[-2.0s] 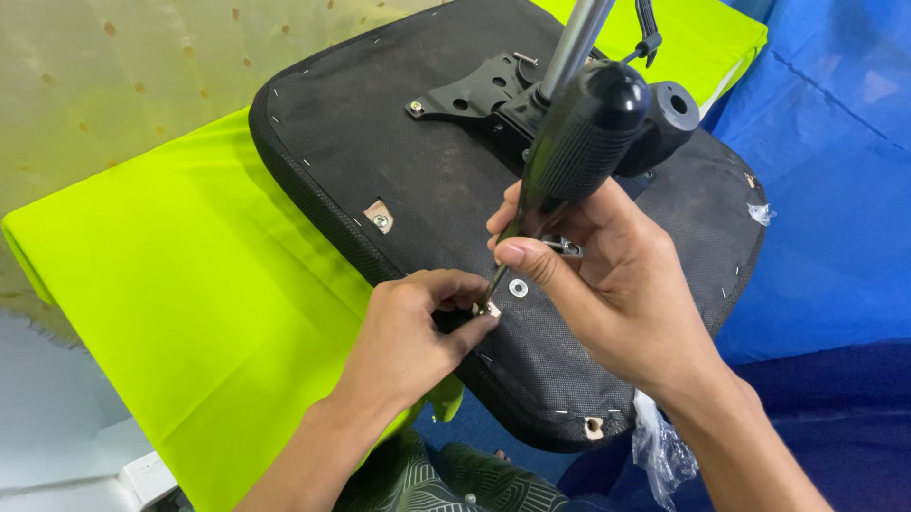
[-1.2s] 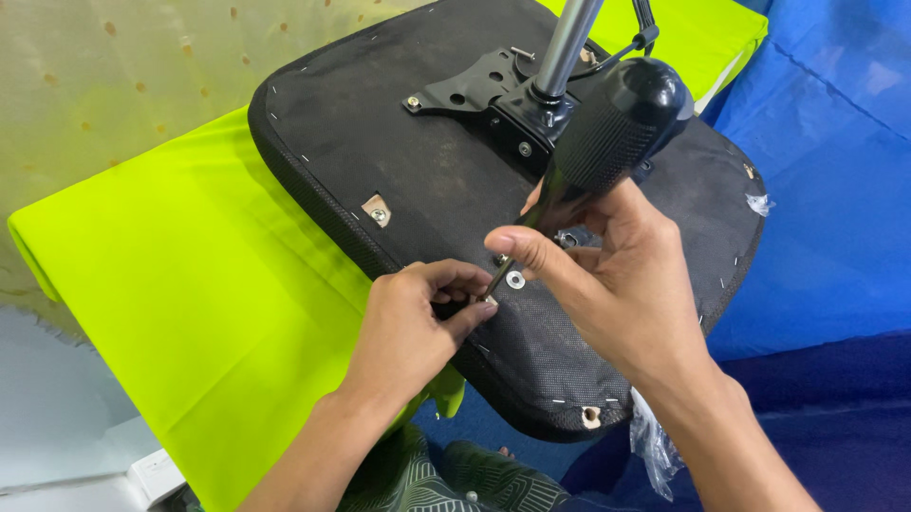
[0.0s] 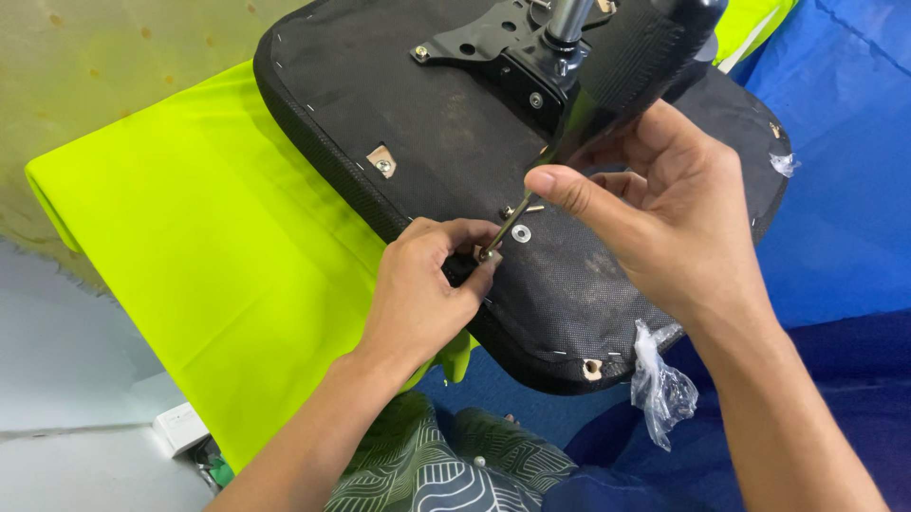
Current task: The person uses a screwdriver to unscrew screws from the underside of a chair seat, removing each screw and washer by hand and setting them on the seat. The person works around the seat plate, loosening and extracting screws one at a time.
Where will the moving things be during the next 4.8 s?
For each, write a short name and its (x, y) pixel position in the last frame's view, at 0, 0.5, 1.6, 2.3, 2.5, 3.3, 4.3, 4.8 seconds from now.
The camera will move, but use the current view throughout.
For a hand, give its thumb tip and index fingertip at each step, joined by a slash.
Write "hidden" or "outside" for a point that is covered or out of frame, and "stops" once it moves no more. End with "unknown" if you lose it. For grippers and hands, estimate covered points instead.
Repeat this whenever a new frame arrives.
black-handled screwdriver: (595, 111) (606, 128) (559, 136) (560, 112) (593, 109) (595, 103) (560, 114) (585, 77)
left hand: (494, 262)/(500, 233) (496, 247)/(498, 227) (532, 245)/(520, 212) (517, 235)/(496, 194) (500, 237)/(504, 214) (496, 227)/(498, 207) (514, 239)/(504, 216) (510, 242)/(513, 205)
right hand: (537, 183)/(557, 134) (546, 194)/(562, 85) (527, 213)/(527, 157) (511, 202)/(522, 154) (541, 200)/(527, 120) (549, 199)/(539, 107) (522, 197)/(530, 157) (540, 141)/(593, 49)

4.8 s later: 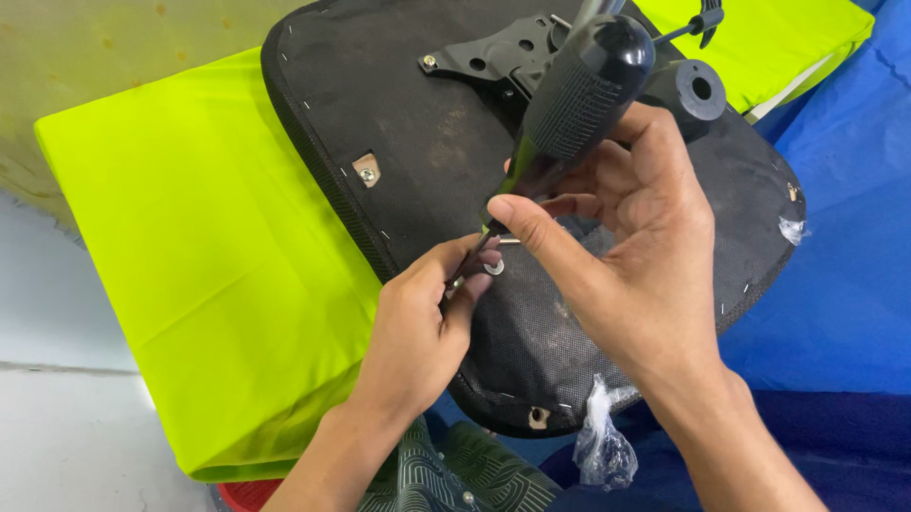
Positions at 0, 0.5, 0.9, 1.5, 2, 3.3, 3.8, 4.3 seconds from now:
black-handled screwdriver: (548, 142) (550, 155) (513, 151) (562, 155) (504, 161) (538, 127) (522, 135) (513, 122)
left hand: (478, 282)/(487, 245) (481, 269)/(491, 247) (464, 286)/(480, 264) (463, 265)/(485, 228) (465, 279)/(479, 226) (464, 272)/(466, 251) (479, 277)/(474, 257) (464, 264)/(481, 219)
right hand: (496, 200)/(559, 115) (472, 211)/(521, 180) (475, 255)/(477, 149) (483, 223)/(520, 129) (479, 237)/(495, 164) (467, 203)/(502, 155) (460, 218)/(481, 133) (488, 205)/(533, 101)

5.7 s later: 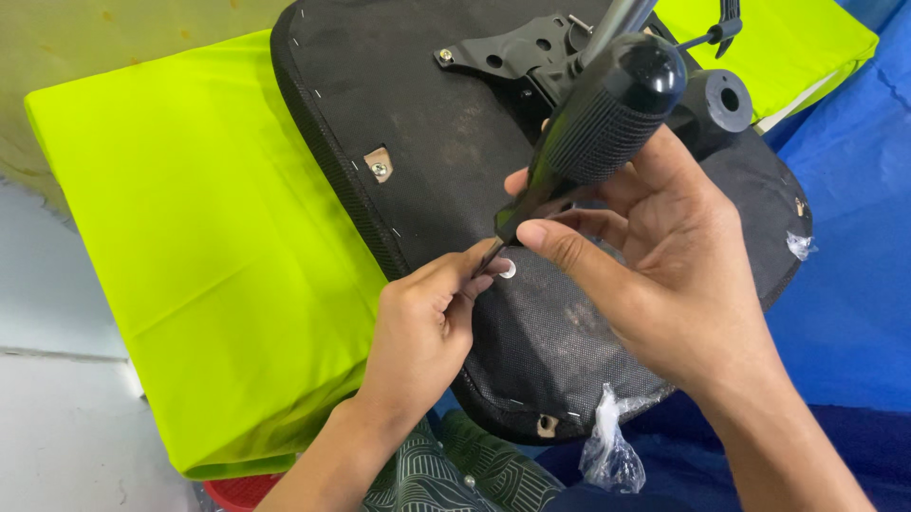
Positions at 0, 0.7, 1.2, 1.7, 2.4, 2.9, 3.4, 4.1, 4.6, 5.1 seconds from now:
black-handled screwdriver: (576, 149) (589, 157) (600, 166) (567, 137) (562, 134) (573, 177) (596, 145) (569, 165) (615, 175) (595, 164)
left hand: (481, 282)/(501, 244) (487, 282)/(498, 253) (479, 286)/(495, 255) (489, 276)/(495, 255) (490, 283)/(499, 251) (488, 294)/(492, 284) (489, 283)/(500, 241) (482, 291)/(500, 262) (484, 295)/(509, 270) (480, 291)/(500, 263)
right hand: (526, 235)/(546, 145) (527, 238)/(538, 163) (556, 248)/(560, 151) (499, 221)/(529, 136) (507, 230)/(544, 130) (509, 282)/(542, 227) (499, 117)/(541, 132) (479, 194)/(535, 198) (528, 272)/(569, 238) (521, 199)/(562, 212)

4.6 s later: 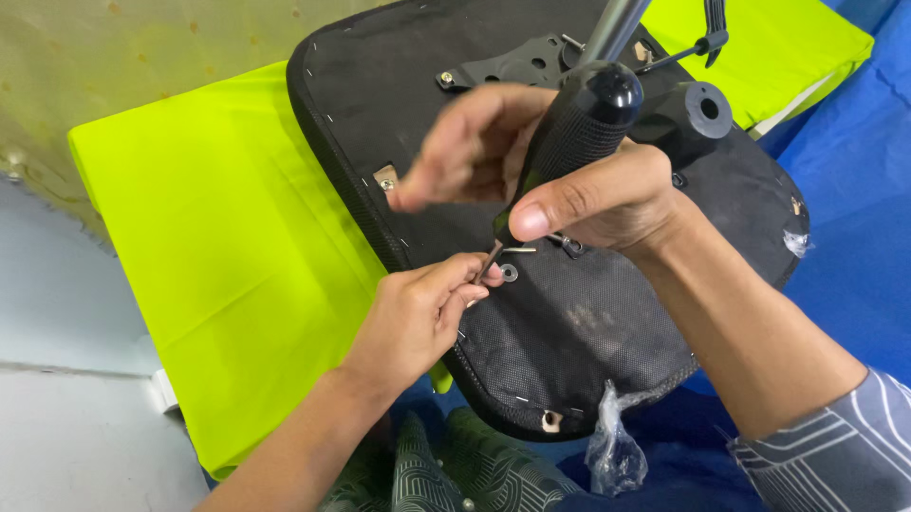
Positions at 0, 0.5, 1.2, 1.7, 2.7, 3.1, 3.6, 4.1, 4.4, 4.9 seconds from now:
black-handled screwdriver: (555, 159) (550, 155) (588, 168) (518, 195) (582, 199) (551, 174) (541, 142) (541, 141) (536, 136) (517, 149)
left hand: (473, 287)/(495, 262) (471, 284)/(489, 257) (479, 281)/(492, 251) (480, 281)/(488, 267) (485, 299)/(484, 268) (481, 284)/(479, 257) (483, 265)/(496, 245) (471, 253)/(489, 242) (479, 267)/(488, 248) (477, 267)/(483, 244)
right hand: (484, 246)/(524, 217) (487, 188)/(525, 199) (524, 152)/(556, 195) (539, 289)/(451, 222) (533, 158)/(543, 208) (496, 203)/(543, 212) (499, 151)/(537, 169) (502, 152)/(538, 154) (512, 173)/(544, 156) (503, 162)/(488, 140)

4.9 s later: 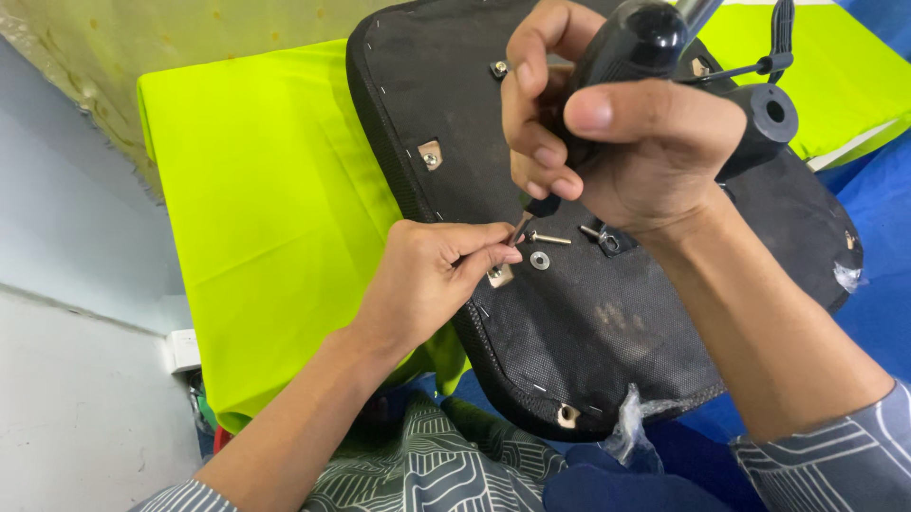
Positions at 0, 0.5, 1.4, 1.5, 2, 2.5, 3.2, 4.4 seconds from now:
black-handled screwdriver: (587, 114) (600, 133) (595, 126) (594, 129) (578, 140) (598, 145) (777, 173) (463, 34)
left hand: (508, 255)/(517, 233) (496, 248)/(507, 225) (505, 250)/(505, 229) (511, 249)/(510, 229) (507, 263)/(510, 245) (498, 268)/(506, 249) (523, 277)/(532, 243) (442, 173)/(428, 131)
right hand: (573, 124)/(554, 106) (589, 65)/(586, 152) (597, 49)/(590, 142) (598, 81)/(594, 147) (586, 101)/(579, 176) (523, 93)/(562, 176) (803, 85)/(781, 147) (417, 27)/(438, 9)

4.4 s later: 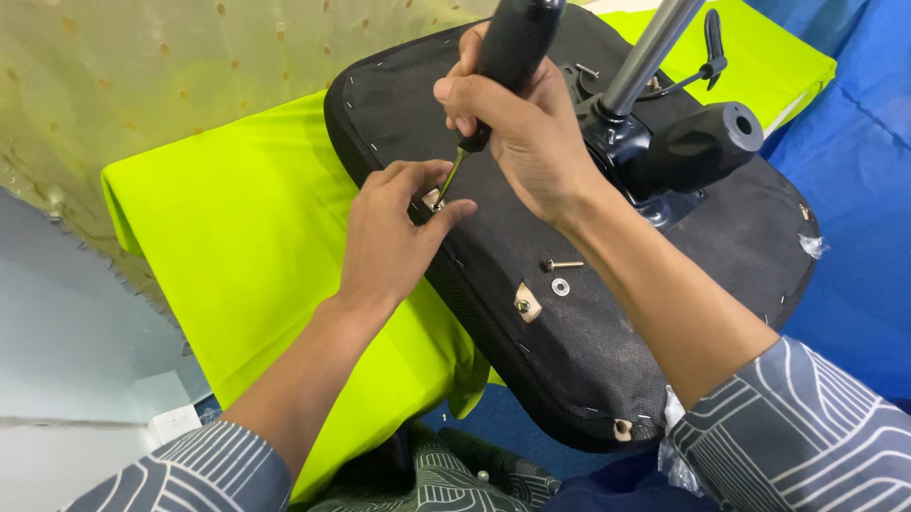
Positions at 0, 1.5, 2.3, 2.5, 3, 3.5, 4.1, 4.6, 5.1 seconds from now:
black-handled screwdriver: (491, 92) (761, 218) (820, 274) (846, 292) (808, 287) (819, 294) (776, 288) (754, 313) (765, 330)
long silver screw: (564, 265) (579, 297) (612, 371) (618, 373) (612, 375) (617, 371) (627, 389) (625, 408) hidden
left hand: (466, 210)/(446, 174) (573, 300)/(567, 273) (609, 377)/(619, 351) (614, 382)/(615, 357) (606, 375)/(620, 362) (605, 374)/(625, 360) (627, 402)/(631, 383) (629, 418)/(639, 401) (627, 440)/(627, 418)
right hand: (448, 91)/(466, 73) (780, 197)/(765, 183) (840, 255)/(831, 236) (829, 296)/(836, 264) (797, 309)/(775, 249) (816, 318)/(786, 253) (753, 366)/(738, 285) (691, 376)/(703, 315) (684, 399)/(702, 345)

